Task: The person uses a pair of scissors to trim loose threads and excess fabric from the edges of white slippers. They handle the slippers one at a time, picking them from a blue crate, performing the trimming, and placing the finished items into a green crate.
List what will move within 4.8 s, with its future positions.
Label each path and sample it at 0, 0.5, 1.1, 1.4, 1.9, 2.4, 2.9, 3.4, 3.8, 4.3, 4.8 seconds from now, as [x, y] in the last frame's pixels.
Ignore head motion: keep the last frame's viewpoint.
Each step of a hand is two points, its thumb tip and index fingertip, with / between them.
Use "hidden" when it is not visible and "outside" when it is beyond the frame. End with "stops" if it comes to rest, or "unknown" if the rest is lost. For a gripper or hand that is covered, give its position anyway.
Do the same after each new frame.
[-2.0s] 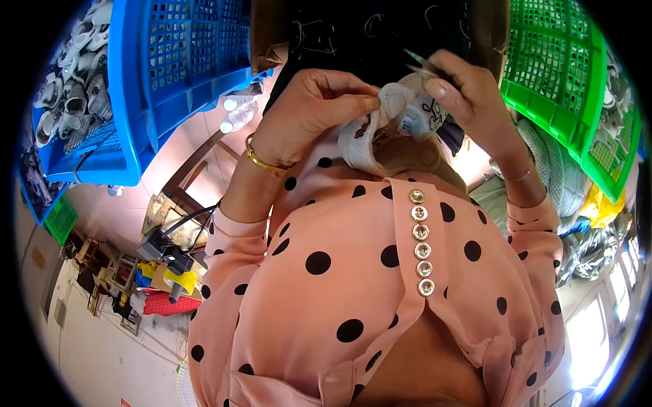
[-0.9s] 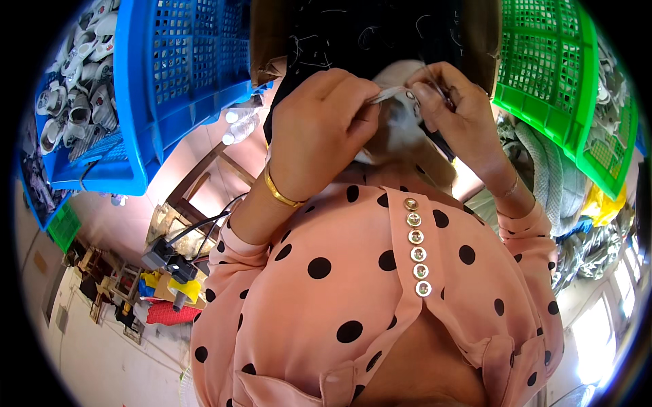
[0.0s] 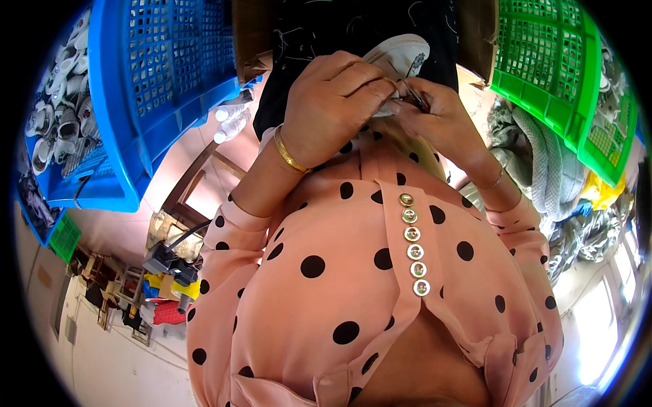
small green-handled thread scissors: [413, 93] [421, 84] [415, 80] [408, 83] [405, 70] [394, 67] [388, 65] [386, 51] [404, 64] [413, 73] [441, 48]
white slipper with cartoon print: [395, 71] [395, 74] [391, 74] [383, 75] [377, 70] [369, 82] [375, 87] [373, 99] [373, 132] [377, 129] [386, 123]
left hand: [380, 91]/[388, 83] [373, 82]/[375, 74] [367, 72]/[362, 67] [341, 61]/[339, 57] [366, 113]/[369, 96] [300, 62]/[297, 65] [344, 84]/[341, 76] [347, 96]/[339, 81] [354, 110]/[363, 99] [354, 110]/[365, 103] [362, 97]/[368, 92]
right hand: [392, 107]/[401, 110] [415, 96]/[433, 93] [402, 89]/[434, 87] [385, 91]/[391, 107] [388, 86]/[385, 98] [382, 82]/[374, 57] [373, 80]/[386, 68] [368, 68]/[392, 63] [381, 89]/[380, 88] [392, 90]/[394, 83] [415, 53]/[410, 68]

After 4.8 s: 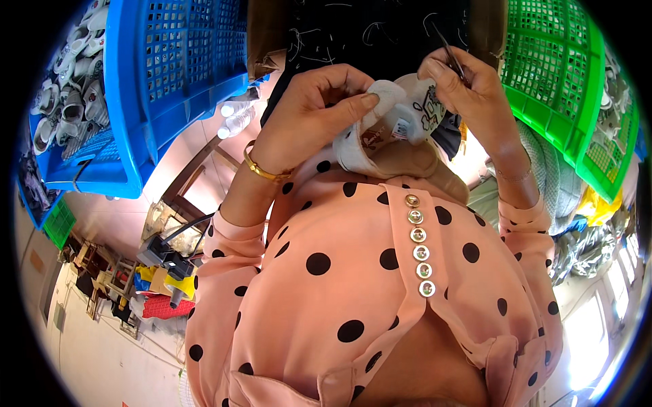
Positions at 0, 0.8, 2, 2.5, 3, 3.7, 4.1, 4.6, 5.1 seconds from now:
small green-handled thread scissors: [452, 59] [454, 76] [458, 69] [451, 78] [465, 74] [459, 83] [462, 93] [509, 65] [553, 41]
white slipper with cartoon print: [395, 127] [391, 60] [406, 106] [409, 119] [420, 75] [424, 83] [412, 85] [420, 74] hidden
left hand: [374, 100]/[380, 96] [339, 78]/[325, 45] [412, 67]/[378, 72] [412, 84]/[395, 72] [410, 119]/[434, 92] [410, 113]/[419, 96] [399, 124]/[409, 113] [385, 131]/[410, 111] [145, 66]/[146, 62]
right hand: [428, 62]/[421, 76] [420, 82]/[412, 85] [445, 81]/[449, 63] [445, 89]/[449, 85] [453, 87]/[447, 46] [443, 89]/[440, 51] [445, 96]/[446, 60] [466, 78]/[466, 53] [573, 43]/[539, 19]

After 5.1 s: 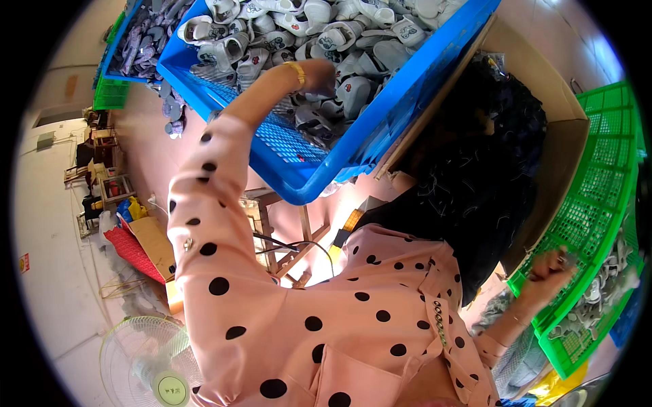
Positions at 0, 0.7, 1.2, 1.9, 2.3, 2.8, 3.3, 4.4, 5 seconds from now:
small green-handled thread scissors: [563, 259] [515, 247] [528, 241] [504, 271] [516, 275] [498, 287] [495, 277] [508, 264] [491, 268]
white slipper with cartoon print: hidden hidden [304, 37] [472, 268] [492, 256] [481, 272] [478, 266] [480, 273] [482, 276]
left hand: [327, 96]/[326, 91] [327, 136]/[333, 127] [306, 36]/[315, 18] [513, 265]/[523, 256] [471, 380]/[481, 370] [465, 277]/[497, 256] [467, 280]/[494, 251] [483, 267]/[492, 260] [495, 257]/[494, 256]
right hand: [576, 262]/[563, 244] [532, 235]/[516, 232] [521, 233]/[516, 228] [488, 266]/[490, 277] [506, 271]/[500, 278] [487, 284]/[475, 287] [487, 279]/[497, 286] [504, 269]/[500, 275] [485, 272]/[490, 279]

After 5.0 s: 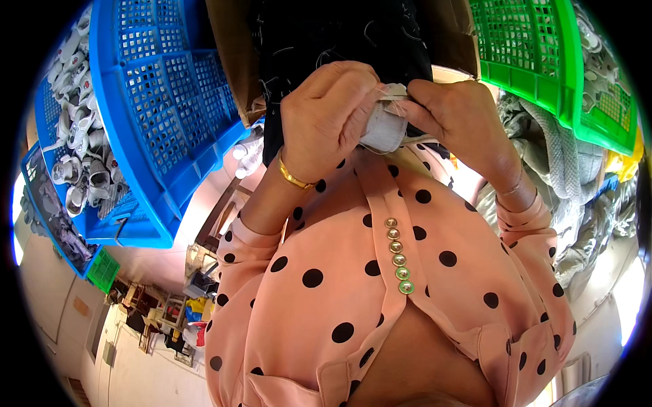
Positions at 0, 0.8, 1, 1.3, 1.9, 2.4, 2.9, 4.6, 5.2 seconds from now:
small green-handled thread scissors: [402, 95] [413, 66] [413, 66] [407, 71] [412, 72] [411, 74] [414, 73] [429, 81] [418, 96]
white slipper with cartoon print: [385, 122] [396, 108] [394, 109] [388, 110] [388, 110] [385, 112] [388, 113] [402, 114] [403, 116]
left hand: [375, 83]/[373, 83] [379, 105]/[383, 98] [366, 86]/[372, 88] [343, 75]/[354, 76] [372, 99]/[369, 92] [361, 110]/[360, 104] [353, 72]/[360, 79] [396, 109]/[391, 94] [393, 100]/[387, 98]
right hand: [393, 110]/[424, 106] [395, 79]/[402, 67] [397, 79]/[406, 69] [388, 83]/[405, 74] [393, 83]/[410, 76] [394, 83]/[411, 78] [396, 84]/[415, 81] [421, 96]/[452, 96] [418, 106]/[449, 99]

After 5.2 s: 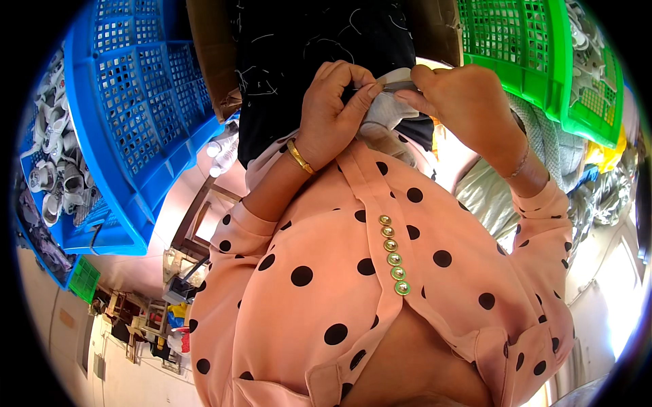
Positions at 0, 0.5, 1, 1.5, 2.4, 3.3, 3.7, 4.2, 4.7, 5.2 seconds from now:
small green-handled thread scissors: [403, 86] [399, 65] [392, 108] [393, 116] [383, 108] [411, 121] [417, 25] [395, 70] [385, 67] [382, 69]
white slipper with cartoon print: [387, 107] [360, 104] [353, 104] [361, 108] [362, 115] [370, 114] [361, 130] [345, 135] [348, 147] [352, 139]
left hand: [378, 90]/[371, 88] [257, 68]/[250, 29] [331, 129]/[337, 114] [349, 121]/[345, 102] [353, 117]/[348, 112] [356, 122]/[367, 97] [357, 84]/[360, 67] [315, 84]/[321, 69] [324, 97]/[329, 92] [321, 100]/[325, 87]
right hand: [404, 97]/[435, 89] [388, 75]/[420, 77] [368, 132]/[389, 118] [373, 139]/[362, 122] [387, 120]/[420, 107] [395, 144]/[401, 128] [367, 48]/[392, 51] [377, 95]/[435, 84] [377, 87]/[435, 87] [370, 93]/[428, 86]

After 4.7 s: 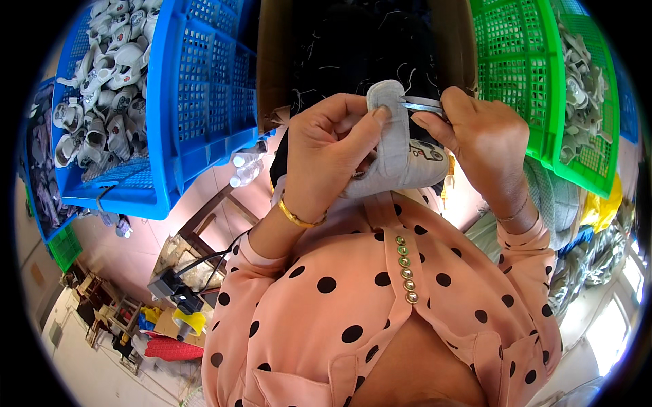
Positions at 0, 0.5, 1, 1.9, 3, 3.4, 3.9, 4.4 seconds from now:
small green-handled thread scissors: [426, 106] [423, 107] [424, 102] [446, 55] [414, 101] [418, 104] [422, 108] [415, 107]
white slipper with cartoon print: [392, 158] [396, 153] [398, 151] [390, 151] [396, 147] [402, 149] stops
left hand: [384, 115]/[385, 115] [381, 118]/[382, 111] [383, 116]/[384, 109] [390, 113]/[389, 116] [374, 100]/[367, 99] [394, 117]/[387, 119] [390, 104]/[382, 105] [391, 116]/[387, 112]
right hand: [417, 120]/[458, 124] [413, 122]/[453, 124] [417, 115]/[457, 119] [444, 66]/[453, 68] [401, 97]/[407, 109] [407, 102]/[413, 106] [410, 102]/[412, 112] [404, 103]/[409, 108]

